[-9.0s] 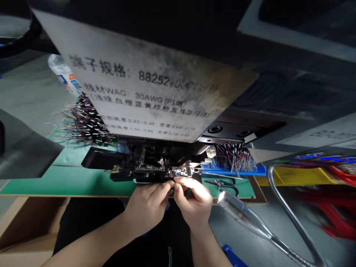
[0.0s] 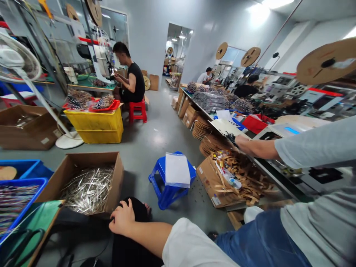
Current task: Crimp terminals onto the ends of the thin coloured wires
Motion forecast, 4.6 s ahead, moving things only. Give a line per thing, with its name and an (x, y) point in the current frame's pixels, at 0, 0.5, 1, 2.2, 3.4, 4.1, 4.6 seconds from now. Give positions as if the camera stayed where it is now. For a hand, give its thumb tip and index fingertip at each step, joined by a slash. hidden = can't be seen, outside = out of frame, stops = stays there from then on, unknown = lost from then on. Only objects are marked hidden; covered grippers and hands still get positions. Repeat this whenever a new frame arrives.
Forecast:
right hand: (113, 223)/(110, 220) outside outside unknown

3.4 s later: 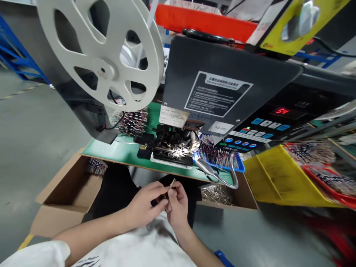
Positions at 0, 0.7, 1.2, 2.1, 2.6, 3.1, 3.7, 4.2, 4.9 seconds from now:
short cable with thin coloured wires: (167, 193) (158, 169) (169, 167) (175, 162) (175, 160) (175, 159) (176, 159) stops
left hand: (165, 199)/(174, 194) (156, 170)/(158, 169) (169, 170)/(170, 172) (174, 165)/(174, 166) (173, 164)/(175, 165) (171, 163)/(175, 163) stops
right hand: (171, 190)/(171, 190) (162, 167)/(162, 175) (171, 162)/(172, 167) (178, 157)/(179, 157) (176, 158)/(176, 155) (177, 156)/(176, 156) (179, 157)/(176, 155) (178, 157)/(177, 158) (179, 157)/(179, 161)

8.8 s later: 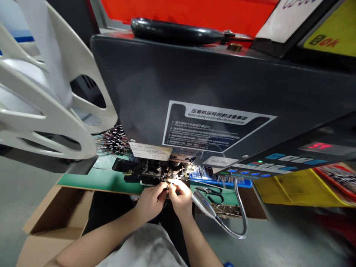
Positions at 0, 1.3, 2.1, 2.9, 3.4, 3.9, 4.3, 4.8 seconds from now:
right hand: (170, 185)/(167, 182) (169, 184)/(170, 184) (169, 185)/(169, 184) (169, 185)/(168, 184) (170, 186)/(169, 186) (170, 187)/(168, 187) (170, 188)/(169, 189) (170, 184)/(167, 182)

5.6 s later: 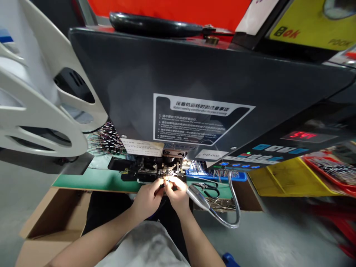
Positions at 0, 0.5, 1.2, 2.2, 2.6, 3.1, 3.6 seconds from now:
short cable with thin coloured wires: (164, 182) (164, 183) (163, 183) (164, 182) (164, 182) (168, 201) (251, 204)
left hand: (161, 188)/(166, 186) (160, 187)/(165, 186) (160, 188)/(164, 187) (160, 188)/(165, 187) (161, 186)/(165, 185) (164, 202)/(171, 200) (165, 218)/(171, 210)
right hand: (166, 181)/(163, 178) (166, 181)/(165, 179) (165, 181)/(164, 178) (166, 182)/(163, 178) (166, 181)/(163, 178) (165, 204)/(164, 204) (243, 206)/(238, 205)

